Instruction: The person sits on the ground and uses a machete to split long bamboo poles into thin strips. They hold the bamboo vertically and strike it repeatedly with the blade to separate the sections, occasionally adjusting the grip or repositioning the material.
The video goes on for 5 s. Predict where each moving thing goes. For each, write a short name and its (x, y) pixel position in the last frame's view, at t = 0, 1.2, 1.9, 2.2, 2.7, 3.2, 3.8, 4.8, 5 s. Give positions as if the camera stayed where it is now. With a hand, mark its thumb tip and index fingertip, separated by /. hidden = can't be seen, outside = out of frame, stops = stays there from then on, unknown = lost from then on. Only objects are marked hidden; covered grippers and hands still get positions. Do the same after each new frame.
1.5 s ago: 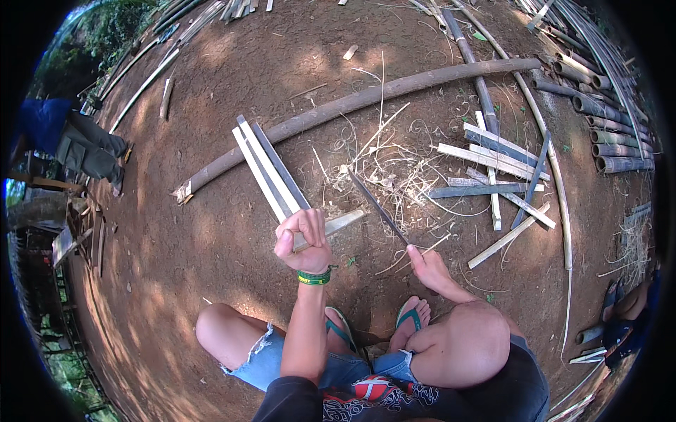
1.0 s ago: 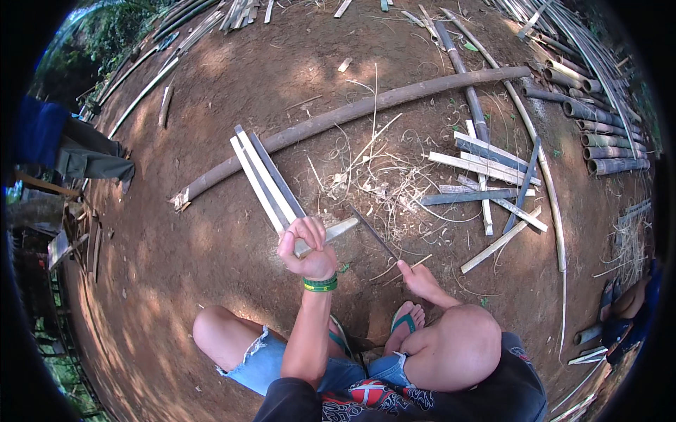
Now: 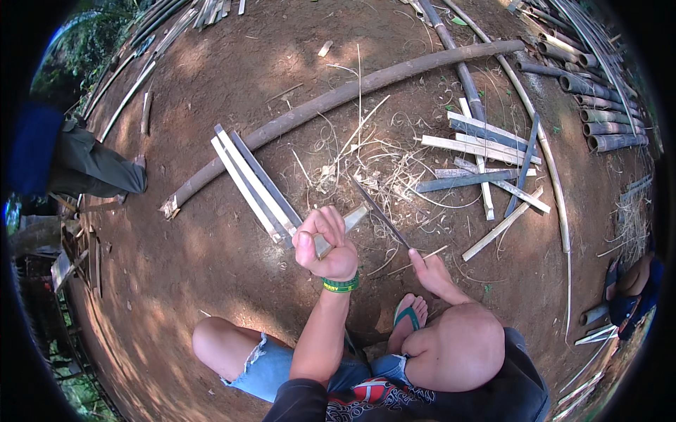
machete: (383, 217) (385, 205) (387, 219) (389, 171) (347, 110) (342, 53) (287, 196) (371, 72) (372, 74)
flat bamboo strip with dark green skin: (348, 224) (341, 230) (340, 237) (379, 269) (342, 241) (318, 191) (324, 236) (354, 250) (332, 242)
left hand: (292, 229)/(329, 235) (287, 253)/(309, 261) (285, 264)/(308, 270) (402, 376)/(376, 342) (379, 381)/(368, 362) (343, 250)/(287, 208) (323, 242)/(340, 261) (350, 261)/(358, 276) (336, 248)/(345, 264)
right hand: (414, 253)/(417, 268) (413, 253)/(413, 270) (402, 258)/(407, 269) (381, 213)/(384, 222) (336, 178)/(357, 170) (313, 150)/(337, 130) (364, 184)/(379, 174) (423, 117)/(437, 116) (425, 132)/(437, 135)

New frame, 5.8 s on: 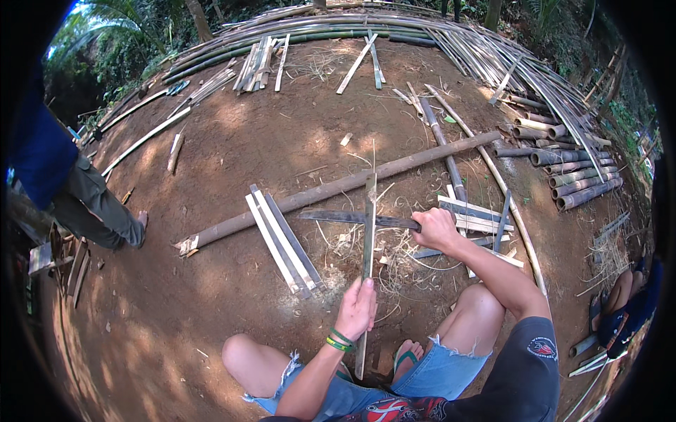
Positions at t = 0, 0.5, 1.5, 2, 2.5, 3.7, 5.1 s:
machete: (361, 219) (350, 228) (348, 240) (362, 209) (400, 161) (346, 247) (343, 262)
left hand: (374, 282)/(376, 295) (368, 277)/(375, 280) (376, 278)/(381, 279) (382, 288)/(382, 270) (375, 284)/(380, 266) (371, 281)/(368, 265) (368, 277)/(373, 286)
right hand: (416, 221)/(424, 217) (404, 235)/(412, 231) (402, 231)/(408, 225) (413, 226)/(420, 220) (423, 207)/(430, 208) (404, 241)/(411, 235) (400, 254)/(406, 247)

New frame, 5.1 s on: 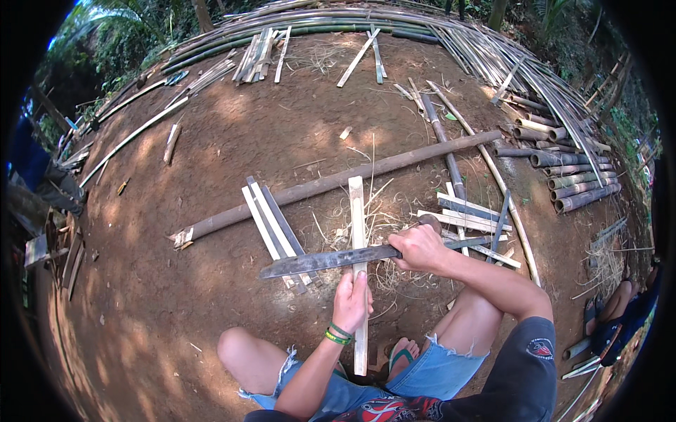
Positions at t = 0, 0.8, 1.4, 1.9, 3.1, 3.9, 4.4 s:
machete: (338, 258) (335, 263) (408, 149) (361, 178) (448, 134) (349, 188) (354, 186)
flat bamboo strip with dark green skin: (360, 272) (354, 272) (354, 278) (295, 261) (390, 251) (350, 234) (307, 234)
left hand: (364, 275)/(369, 283) (360, 271)/(363, 279) (364, 283)/(367, 291) (293, 254)/(288, 246) (365, 286)/(384, 284) (354, 267)/(351, 255) (332, 261)/(324, 254)
right hand: (396, 252)/(402, 244) (393, 255)/(400, 249) (436, 189)/(441, 185) (388, 230)/(395, 235) (429, 178)/(430, 184) (386, 239)/(395, 242) (385, 238)/(389, 241)

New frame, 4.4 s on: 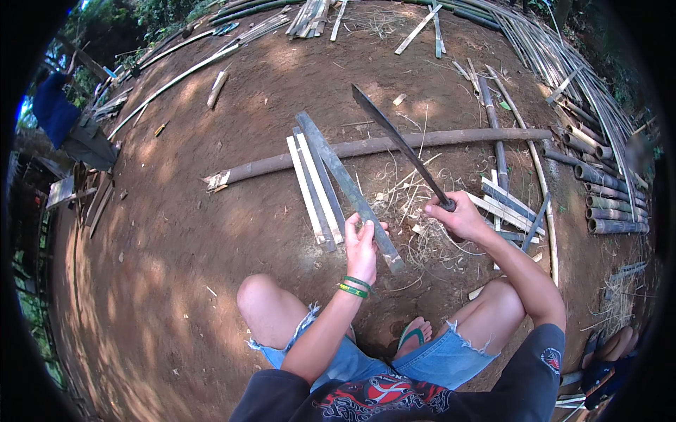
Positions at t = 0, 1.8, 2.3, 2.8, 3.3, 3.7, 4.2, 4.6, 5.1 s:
machete: (406, 150) (504, 275) (522, 261) (504, 239) (470, 253) (430, 236) (422, 247) (437, 249) (479, 133)
flat bamboo strip with dark green skin: (350, 190) (337, 167) stops
flat bamboo strip with dark green skin: (509, 235) (515, 218) (546, 199) (510, 146) (513, 184) (533, 223) (475, 194) (450, 172) (528, 98)
left hand: (369, 223)/(363, 214) (452, 241)/(454, 226) (461, 221)/(459, 215) (438, 143)/(430, 140) (376, 176)/(368, 175) (369, 213)/(376, 213) (343, 167)/(352, 166) (333, 142)/(331, 147) (345, 177)/(337, 169)
right hand: (428, 209)/(431, 213) (489, 290)/(491, 296) (496, 277)/(497, 278) (483, 271)/(486, 270) (460, 269)/(461, 266) (426, 271)/(432, 263) (419, 276)/(420, 279) (434, 267)/(434, 278) (492, 196)/(488, 218)

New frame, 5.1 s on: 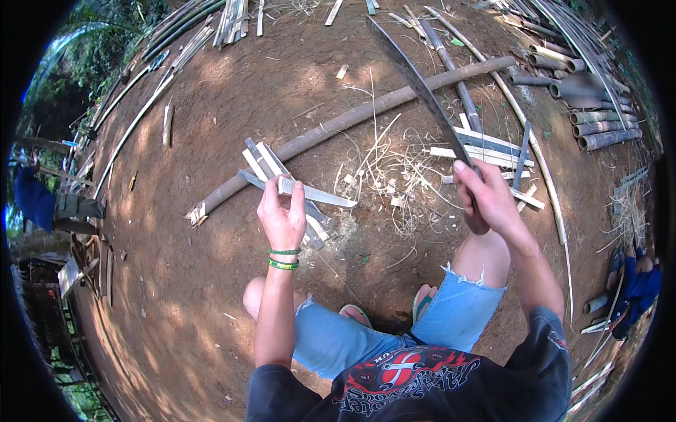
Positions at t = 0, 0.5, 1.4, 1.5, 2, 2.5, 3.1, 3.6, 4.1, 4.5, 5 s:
machete: (425, 95) (352, 213) (386, 201) (383, 202) (380, 149) (386, 141) (425, 180) (403, 188) (387, 211) (391, 134) (387, 138)
flat bamboo strip with dark green skin: (317, 195) (344, 214) (349, 176) (347, 176) (340, 180) (345, 178) (352, 176) (349, 178) stops
left hand: (297, 185)/(288, 178) (305, 220)/(300, 228) (310, 153)/(317, 158) (298, 156)/(313, 165) (301, 164)/(311, 178) (313, 160)/(325, 175) (321, 155)/(330, 170) (319, 159)/(327, 174) (318, 163)/(328, 174) (316, 169)/(330, 175) (323, 166)/(332, 175)
right hand: (457, 163)/(459, 185) (368, 258)/(375, 274) (385, 241)/(392, 252) (384, 241)/(392, 254) (380, 203)/(389, 217) (388, 211)/(395, 221) (396, 212)/(399, 224) (391, 225)/(394, 234) (394, 242)/(396, 247) (386, 211)/(394, 223) (385, 216)/(390, 225)

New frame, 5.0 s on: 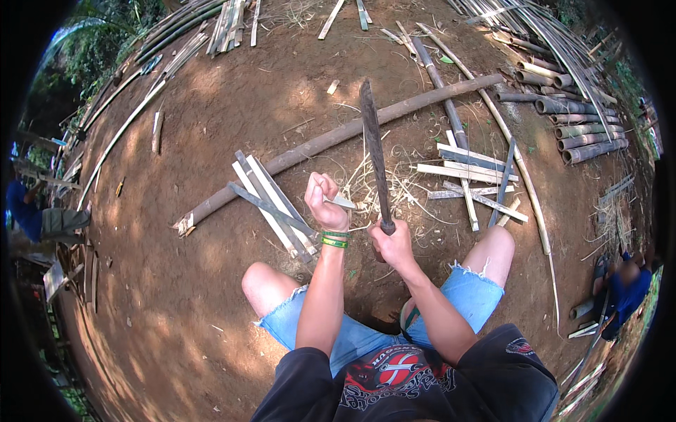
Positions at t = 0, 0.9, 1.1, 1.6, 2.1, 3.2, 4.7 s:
machete: (376, 156) (382, 168) (388, 142) (359, 86) (312, 235) (327, 180) (326, 220)
flat bamboo strip with dark green skin: (338, 200) (338, 230) (359, 204) (356, 168) (326, 166) (343, 191) (318, 187)
left hand: (316, 185)/(324, 193) (278, 290)/(306, 274) (289, 281)/(326, 256) (352, 215)/(359, 224) (329, 209)/(344, 221) (340, 238)/(354, 253) (328, 229)/(336, 228)
right hand: (372, 232)/(377, 240) (356, 200)/(354, 211) (361, 183)/(367, 190) (372, 153)/(379, 162) (366, 235)/(375, 234) (388, 195)/(398, 200) (387, 230)/(391, 228)

